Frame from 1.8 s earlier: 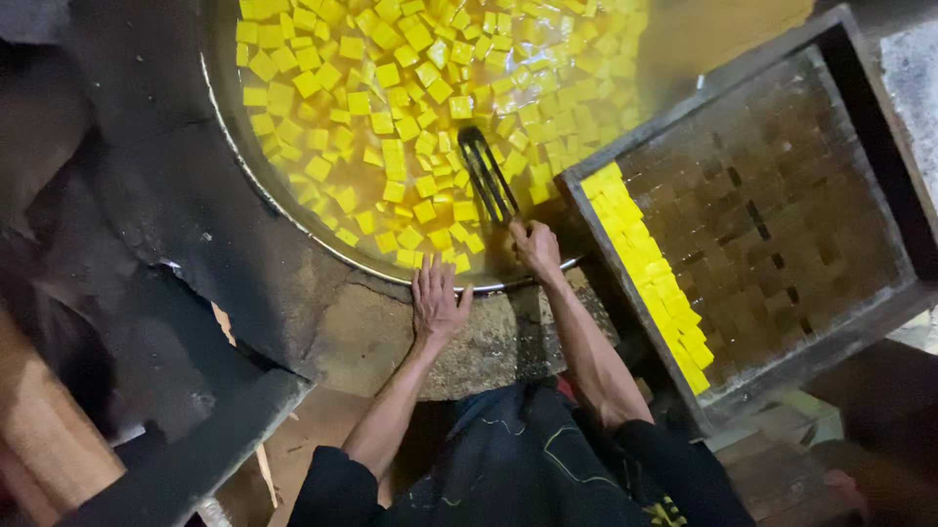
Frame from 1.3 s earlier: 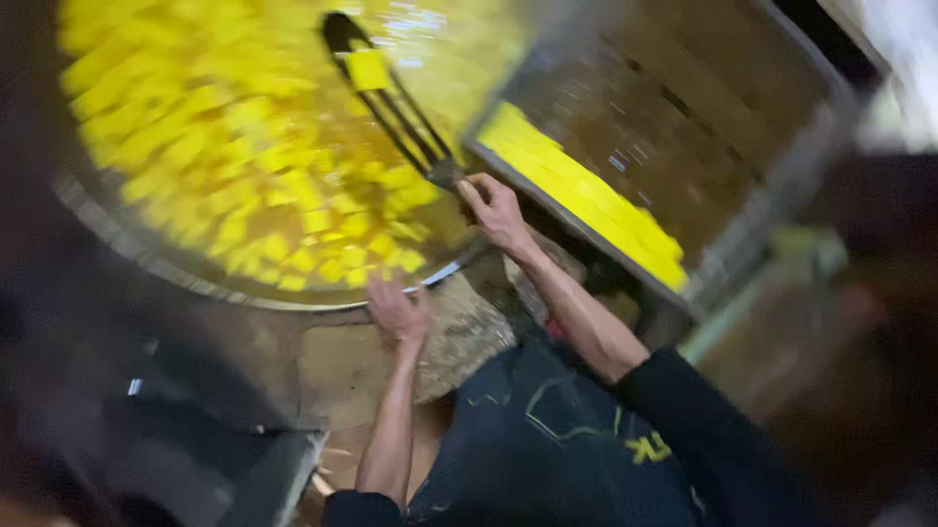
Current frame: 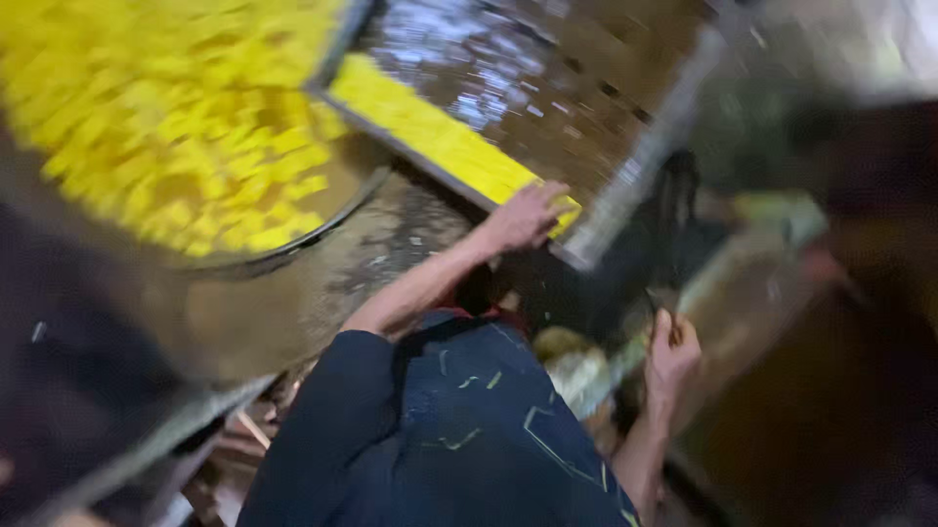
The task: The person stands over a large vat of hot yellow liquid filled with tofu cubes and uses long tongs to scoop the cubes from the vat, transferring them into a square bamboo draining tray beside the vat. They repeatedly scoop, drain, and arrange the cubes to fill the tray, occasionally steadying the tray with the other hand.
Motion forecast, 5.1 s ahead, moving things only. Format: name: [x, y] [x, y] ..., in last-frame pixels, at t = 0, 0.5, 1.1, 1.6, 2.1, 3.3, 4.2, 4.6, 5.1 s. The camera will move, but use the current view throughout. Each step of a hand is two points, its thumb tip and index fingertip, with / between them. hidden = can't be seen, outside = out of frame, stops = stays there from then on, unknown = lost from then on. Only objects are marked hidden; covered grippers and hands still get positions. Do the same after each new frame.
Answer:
black slotted spatula: [671, 249] [271, 121] [220, 76] [174, 58] [213, 102] [426, 74] [339, 36] [259, 122] [206, 66]
scoop of yellow tofu cubes: hidden hidden hidden [168, 52] [221, 88] [418, 56] [380, 43] stops
left hand: [558, 226]/[576, 203] [254, 210]/[225, 196] [268, 215]/[237, 202] [271, 215]/[246, 204] [271, 219]/[247, 207] [259, 174]/[234, 157] [279, 100]/[264, 56] [250, 202]/[219, 182] [250, 201]/[223, 184]
right hand: [664, 315]/[663, 316] [329, 167]/[344, 180] [232, 96]/[259, 91] [183, 72]/[219, 78] [247, 134]/[264, 153] [462, 119]/[481, 121] [374, 117]/[384, 117] [274, 143]/[306, 157] [212, 81]/[239, 75]

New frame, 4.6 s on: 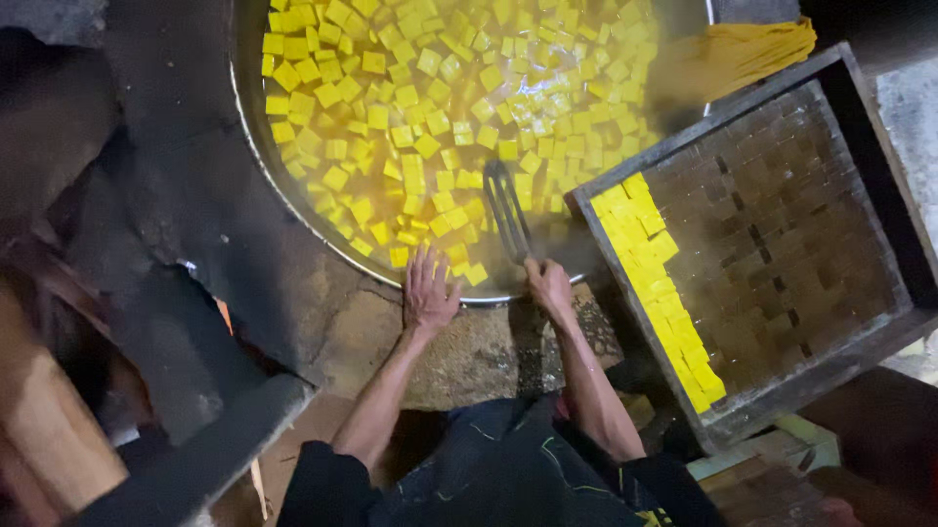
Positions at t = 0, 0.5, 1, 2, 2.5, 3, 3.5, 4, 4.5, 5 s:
black slotted spatula: [510, 220] [496, 152] [476, 122] [521, 152] [674, 295] [710, 344] [756, 387] [551, 234] [491, 184] [478, 158]
scoop of yellow tofu cubes: hidden hidden [449, 85] [523, 121] [677, 271] [690, 313] hidden hidden hidden hidden
left hand: [462, 281]/[446, 250] [462, 278]/[445, 250] [461, 283]/[447, 252] [456, 284]/[447, 255] [471, 286]/[467, 264] [636, 296]/[645, 277] [705, 339]/[716, 314] [448, 255]/[435, 240] [451, 269]/[431, 246] [448, 273]/[432, 254]
right hand: [520, 250]/[528, 265] [499, 172]/[515, 172] [482, 146]/[498, 153] [517, 194]/[522, 194] [690, 362]/[690, 357] [718, 401]/[736, 400] [731, 448]/[739, 452] [579, 306]/[572, 309] [500, 208]/[507, 222] [486, 176]/[490, 191]

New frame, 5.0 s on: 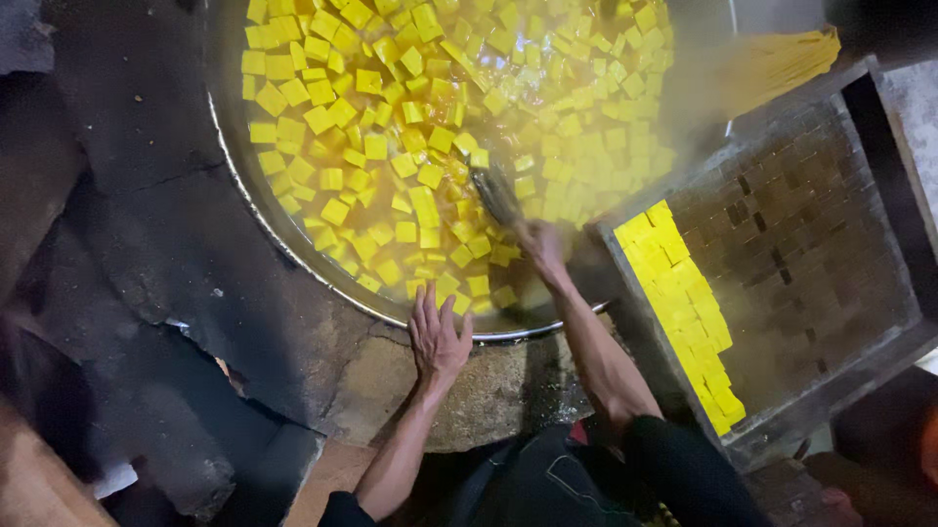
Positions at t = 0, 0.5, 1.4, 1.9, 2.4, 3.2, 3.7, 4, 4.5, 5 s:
black slotted spatula: [495, 193] [497, 193] [512, 185] [522, 166] [496, 151] [764, 418] [829, 446] [829, 473] [833, 469] [793, 439]
scoop of yellow tofu cubes: hidden [492, 154] [509, 153] [516, 129] [492, 112] [761, 383] [748, 399] [732, 393] [731, 393] [744, 403]
left hand: [468, 316]/[450, 295] [467, 319]/[450, 300] [464, 322]/[452, 301] [464, 322]/[452, 303] [461, 322]/[447, 302] [525, 334]/[525, 318] [736, 376]/[764, 356] [730, 380]/[749, 377] [724, 384]/[741, 386] [703, 381]/[730, 366]
right hand: [506, 214]/[508, 226] [511, 239]/[510, 250] [521, 216]/[527, 219] [526, 193]/[537, 198] [509, 184]/[514, 195] [778, 474]/[784, 471] [829, 506]/[847, 518] outside outside [803, 500]/[821, 507]

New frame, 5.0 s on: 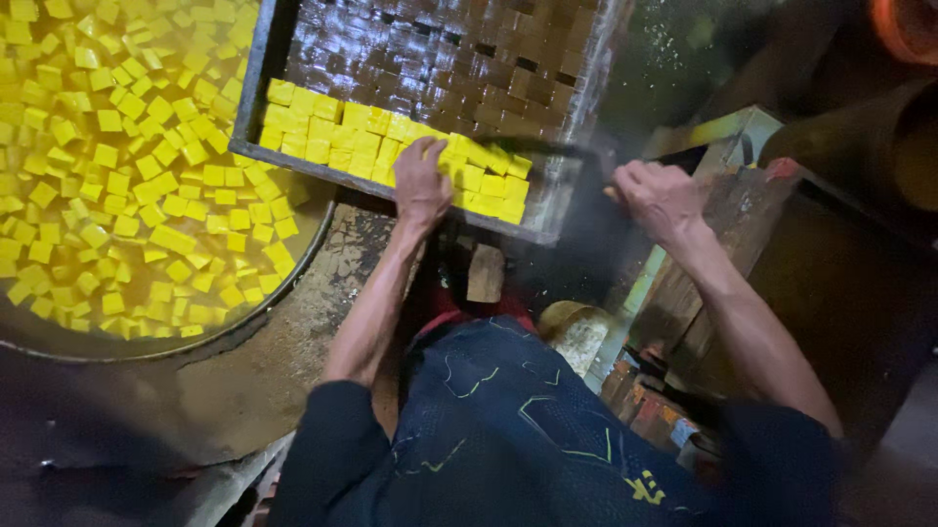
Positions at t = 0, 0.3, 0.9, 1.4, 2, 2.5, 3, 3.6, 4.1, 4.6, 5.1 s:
black slotted spatula: [557, 149] [493, 88] [190, 202] [163, 187] [81, 105] [187, 193] [96, 177] [356, 89] [364, 87] [382, 9] [228, 184]
scoop of yellow tofu cubes: hidden hidden hidden hidden [39, 73] [167, 187] [63, 155] [328, 70] [310, 81] [297, 62] [294, 63]
left hand: [442, 172]/[440, 141] [264, 233]/[252, 227] [233, 271]/[208, 271] [241, 278]/[220, 275] [247, 283]/[227, 279] [249, 287]/[227, 280] [243, 287]/[222, 281] [227, 258]/[206, 252] [271, 113]/[246, 96] [353, 107]/[336, 78] [237, 276]/[197, 269]
right hand: [609, 192]/[630, 185] [548, 162]/[563, 152] [220, 211]/[257, 214] [164, 199]/[197, 208] [93, 123]/[130, 130] [221, 206]/[252, 214] [125, 196]/[157, 207] [412, 128]/[425, 125] [411, 122]/[424, 111] [425, 107]/[433, 109] [259, 201]/[292, 199]

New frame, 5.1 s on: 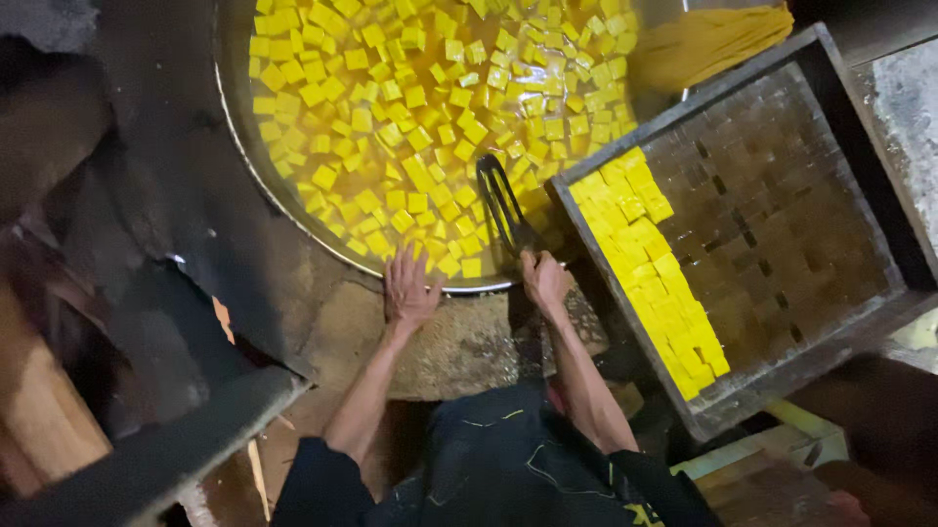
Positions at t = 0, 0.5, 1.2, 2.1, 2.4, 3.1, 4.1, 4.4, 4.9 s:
black slotted spatula: [504, 208] [468, 146] [455, 164] [478, 130] [492, 192] [555, 131] [731, 351] [732, 337] [502, 201]
scoop of yellow tofu cubes: hidden hidden hidden [475, 85] [488, 173] [562, 101] [688, 281] [685, 266] [685, 266]
left hand: [447, 274]/[425, 244] [448, 272]/[429, 248] [446, 278]/[429, 256] [442, 280]/[427, 260] [442, 280]/[427, 260] [429, 279]/[415, 263] [695, 284]/[734, 274] [622, 316]/[654, 298] [449, 265]/[434, 243]
right hand: [519, 243]/[533, 255] [479, 168]/[497, 174] [455, 173]/[467, 191] [480, 179]/[484, 188] [497, 223]/[510, 233] [567, 215]/[561, 216] [737, 418]/[754, 429] [722, 395]/[739, 402] [527, 245]/[530, 256]

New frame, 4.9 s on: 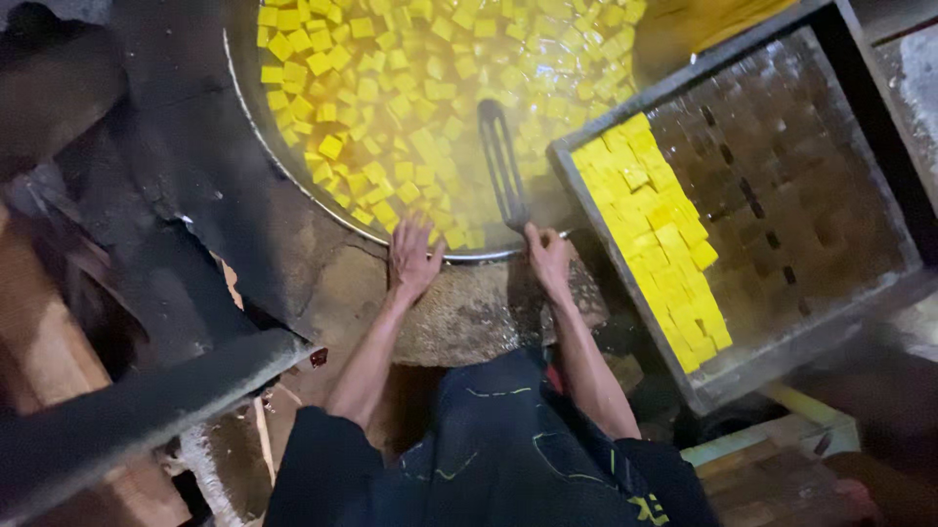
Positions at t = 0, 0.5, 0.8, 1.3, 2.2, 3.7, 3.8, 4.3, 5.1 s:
black slotted spatula: [503, 173] [466, 148] [472, 124] [461, 106] [479, 130] [763, 335] [744, 341] [792, 394] [508, 182]
scoop of yellow tofu cubes: hidden hidden hidden [454, 61] [480, 119] [722, 313] [713, 309] stops
left hand: [447, 237]/[433, 214] [452, 247]/[434, 216] [450, 246]/[431, 219] [451, 249]/[434, 229] [446, 253]/[431, 234] [617, 291]/[622, 272] [649, 295]/[656, 277] [712, 309]/[723, 285] [459, 231]/[441, 206]
right hand: [526, 218]/[529, 230] [459, 165]/[478, 177] [461, 129]/[481, 140] [468, 132]/[471, 155] [481, 162]/[488, 178] [768, 399]/[785, 409] [757, 399]/[777, 409] [775, 463]/[793, 470] [529, 222]/[536, 238]

